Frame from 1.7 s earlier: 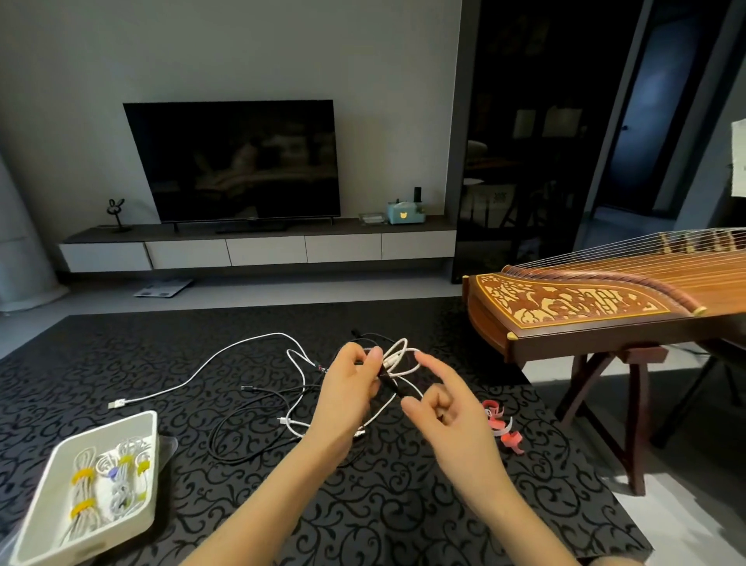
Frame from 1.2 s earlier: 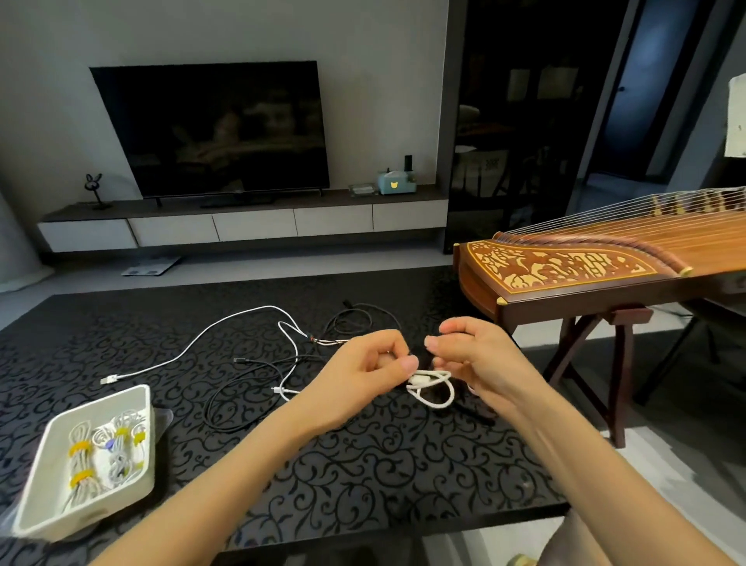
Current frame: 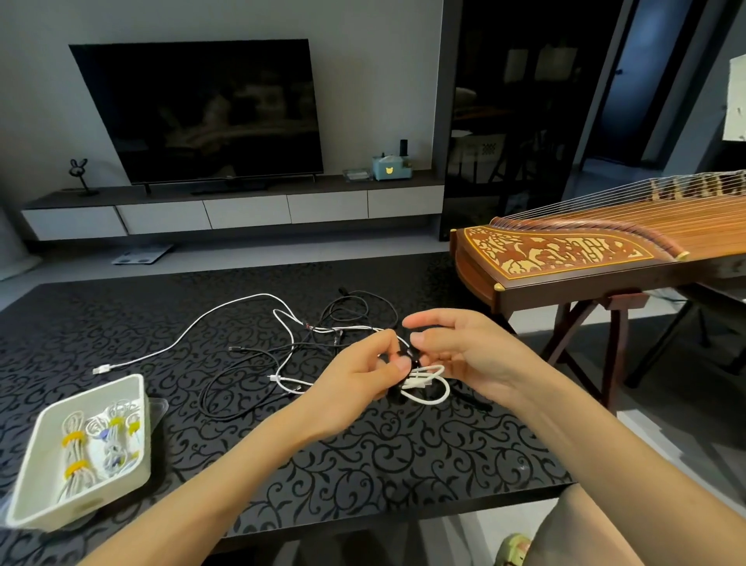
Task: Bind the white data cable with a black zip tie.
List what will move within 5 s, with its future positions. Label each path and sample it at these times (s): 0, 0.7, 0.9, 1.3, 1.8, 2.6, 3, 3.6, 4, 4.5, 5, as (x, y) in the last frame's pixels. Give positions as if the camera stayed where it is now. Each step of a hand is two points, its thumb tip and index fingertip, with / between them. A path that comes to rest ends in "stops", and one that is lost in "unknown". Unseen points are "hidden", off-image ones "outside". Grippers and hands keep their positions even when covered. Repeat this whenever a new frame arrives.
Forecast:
white data cable: (410, 377) (419, 369) (423, 359) (401, 362) (370, 392) (309, 392) (366, 398) (340, 374) (308, 360) (329, 386) (386, 336)
black cable tie: (409, 356) (418, 322) (416, 322) (396, 365) (391, 381) (415, 385) (415, 365) (388, 326) (344, 297) (366, 326) (378, 342)
left hand: (413, 356)/(389, 372) (414, 357)/(402, 374) (412, 351)/(386, 366) (381, 347)/(398, 351) (394, 367)/(395, 372) (395, 394)/(401, 392) (395, 335)/(390, 375) (377, 310)/(375, 339) (333, 287)/(338, 315) (366, 326)/(359, 346) (368, 353)/(367, 373)
right hand: (406, 340)/(398, 326) (412, 275)/(411, 271) (416, 288)/(416, 275) (402, 379)/(402, 370) (403, 409)/(404, 394) unknown

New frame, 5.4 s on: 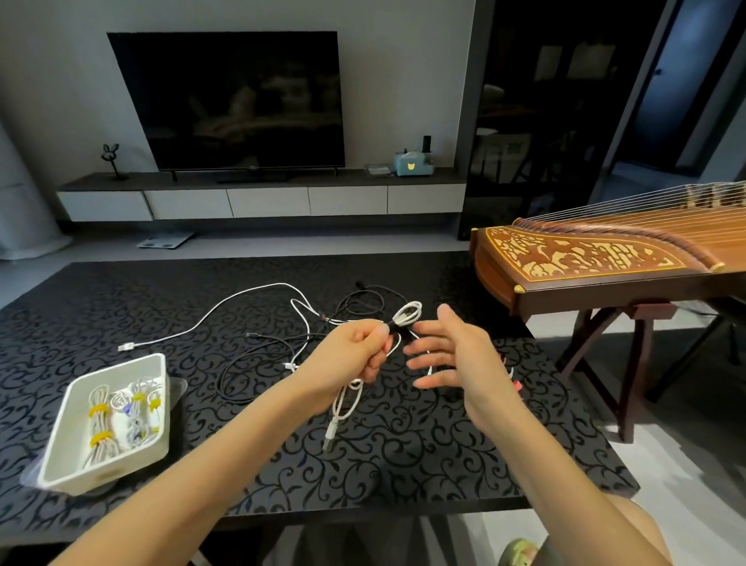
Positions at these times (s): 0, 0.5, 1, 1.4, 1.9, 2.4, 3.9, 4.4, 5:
white data cable: (364, 368) (370, 378) (410, 343) (416, 344) (382, 410) (415, 323) (378, 379) (393, 372) (410, 380)
black cable tie: (399, 330) (399, 335) (395, 355) (413, 363) (414, 356) (406, 334) (371, 405) (383, 412) (397, 420)
black cable tie: hidden hidden hidden hidden hidden hidden hidden (461, 373) (500, 363)
left hand: (387, 327)/(387, 352) (396, 334)/(391, 361) (382, 353)/(375, 379) (401, 368)/(389, 374) (411, 346)/(411, 384) (396, 334)/(389, 360) (384, 344)/(393, 366) (413, 374)/(398, 378) (432, 383)/(412, 382)
right hand: (433, 305)/(408, 327) (402, 338)/(398, 326) (396, 366)/(387, 395) (394, 349)/(388, 367) (412, 361)/(396, 346) (412, 340)/(412, 371) (470, 395)/(473, 399) (469, 380)/(465, 389) (509, 353)/(500, 356)

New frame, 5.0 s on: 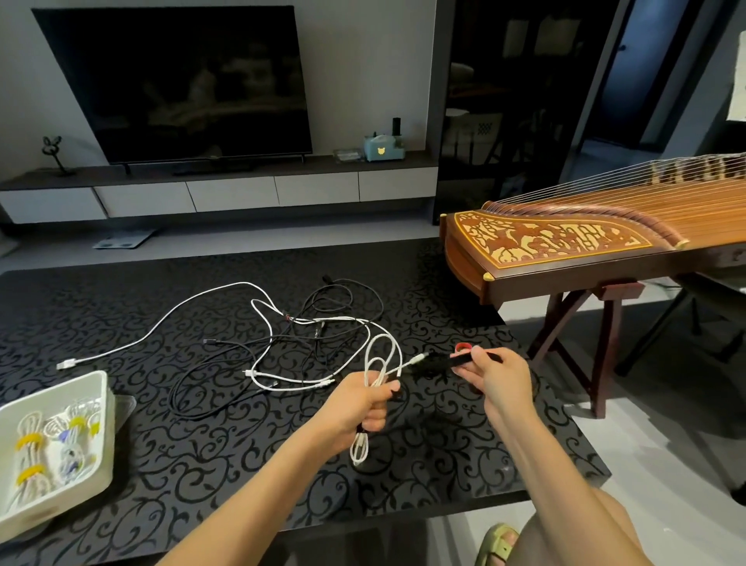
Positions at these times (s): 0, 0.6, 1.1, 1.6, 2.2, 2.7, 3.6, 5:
white data cable: (373, 385) (382, 387) (321, 360) (311, 375) (330, 378) (361, 380) hidden (351, 373)
black cable tie: (360, 429) (335, 418) (311, 407) (304, 418) (316, 423) hidden hidden hidden
black cable tie: (469, 358) (413, 359) (353, 359) (349, 366) (450, 332) (421, 348) (371, 373) (379, 359)
bunch of black cable ties: (430, 366) (433, 365) (435, 364) (430, 369) (418, 379) hidden hidden hidden
left hand: (397, 386)/(374, 388) (402, 391)/(385, 402) (348, 349)/(330, 358) (347, 356)/(336, 370) (314, 326)/(371, 364) (365, 345)/(369, 401) (376, 370)/(381, 390) (370, 363)/(381, 349)
right hand: (477, 348)/(468, 351) (442, 352)/(448, 354) (431, 367)/(446, 352) (355, 356)/(351, 348) (443, 297)/(422, 310) (362, 370)/(366, 385) (372, 356)/(375, 386) (380, 344)/(372, 337)

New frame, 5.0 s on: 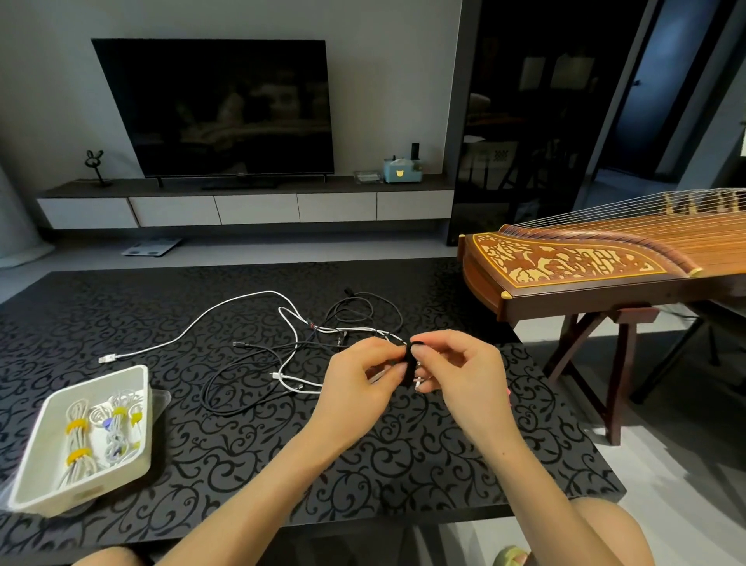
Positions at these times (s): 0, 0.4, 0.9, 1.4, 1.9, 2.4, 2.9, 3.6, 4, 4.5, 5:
white data cable: (385, 371) (398, 370) (378, 376) (425, 344) (434, 342) (438, 352) (424, 382) (454, 383) (446, 447) (411, 390) (441, 379)
black cable tie: hidden hidden (365, 394) hidden hidden hidden (399, 398) (393, 394) (381, 403) (367, 413) hidden
black cable tie: (411, 359) (408, 357) (403, 352) (436, 382) (423, 352) (423, 373) (439, 376) (442, 395) (421, 406) (413, 403) (423, 390)
left hand: (402, 363)/(412, 351) (389, 376)/(404, 367) (390, 344)/(396, 360) (403, 344)/(408, 354) (416, 350)/(413, 359) (411, 356)/(412, 369) (433, 367)/(432, 399) (433, 384)/(427, 406) (429, 439)/(413, 464) (398, 394)/(403, 407) (418, 374)/(409, 398)
right hand: (414, 345)/(409, 338) (427, 332)/(421, 328) (413, 343)/(405, 341) (459, 330)/(431, 369) (424, 363)/(416, 378) (436, 381)/(427, 392) (448, 384)/(430, 381) (448, 405)/(432, 410) (427, 380)/(402, 366) (416, 439)/(429, 466) (427, 443)/(410, 442)

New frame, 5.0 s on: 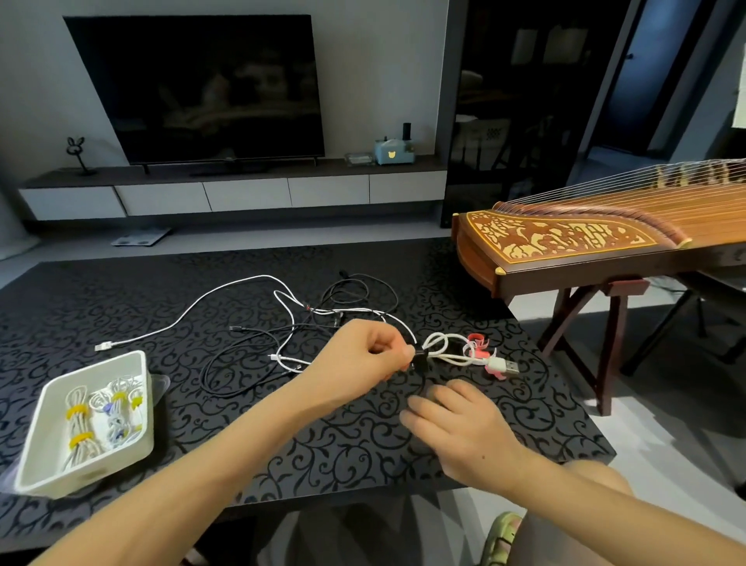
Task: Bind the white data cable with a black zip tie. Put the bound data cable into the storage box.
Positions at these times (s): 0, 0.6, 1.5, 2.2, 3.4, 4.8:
white data cable: (437, 350) (446, 392) (412, 329) (460, 402) (345, 383) (30, 393)
black cable tie: hidden hidden (377, 366) hidden (329, 387) (31, 381)
black cable tie: (420, 362) (422, 369) hidden (433, 389) (378, 376) hidden
left hand: (414, 346)/(406, 369) (411, 369)/(397, 376) (405, 328)/(405, 343) (431, 390)/(423, 386) (374, 366)/(371, 386) (98, 401)/(108, 407)
right hand: (425, 414)/(408, 413) (412, 350)/(410, 354) (433, 359)/(409, 339) (403, 369)/(423, 385) (370, 366)/(395, 369) (269, 391)/(257, 404)

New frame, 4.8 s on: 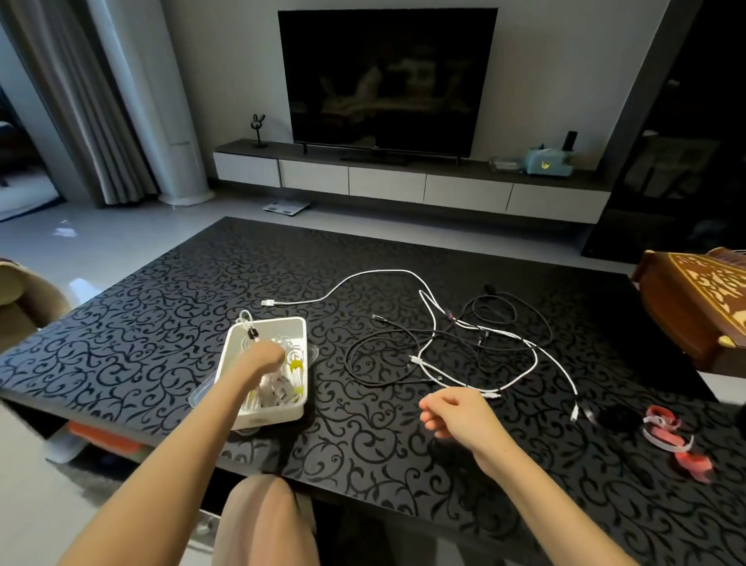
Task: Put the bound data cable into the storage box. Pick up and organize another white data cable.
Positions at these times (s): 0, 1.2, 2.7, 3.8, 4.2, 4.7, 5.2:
white data cable: (254, 344) (265, 358) stops
black cable tie: (253, 333) (260, 349) stops
white data cable: (429, 356) (471, 315) (482, 240) (506, 376) (501, 333) (503, 337) (502, 339)
left hand: (273, 357)/(276, 362) (507, 257)/(504, 283) (439, 111)/(456, 139) (519, 209)/(548, 255) (477, 152)/(503, 185) (581, 242)/(531, 292) (572, 298)/(557, 320)
right hand: (427, 401)/(416, 411) (475, 305)/(489, 267) (538, 270)/(527, 254) (535, 246)/(526, 212) (534, 359)/(504, 407) (553, 264)/(538, 270) (544, 223)/(541, 233)

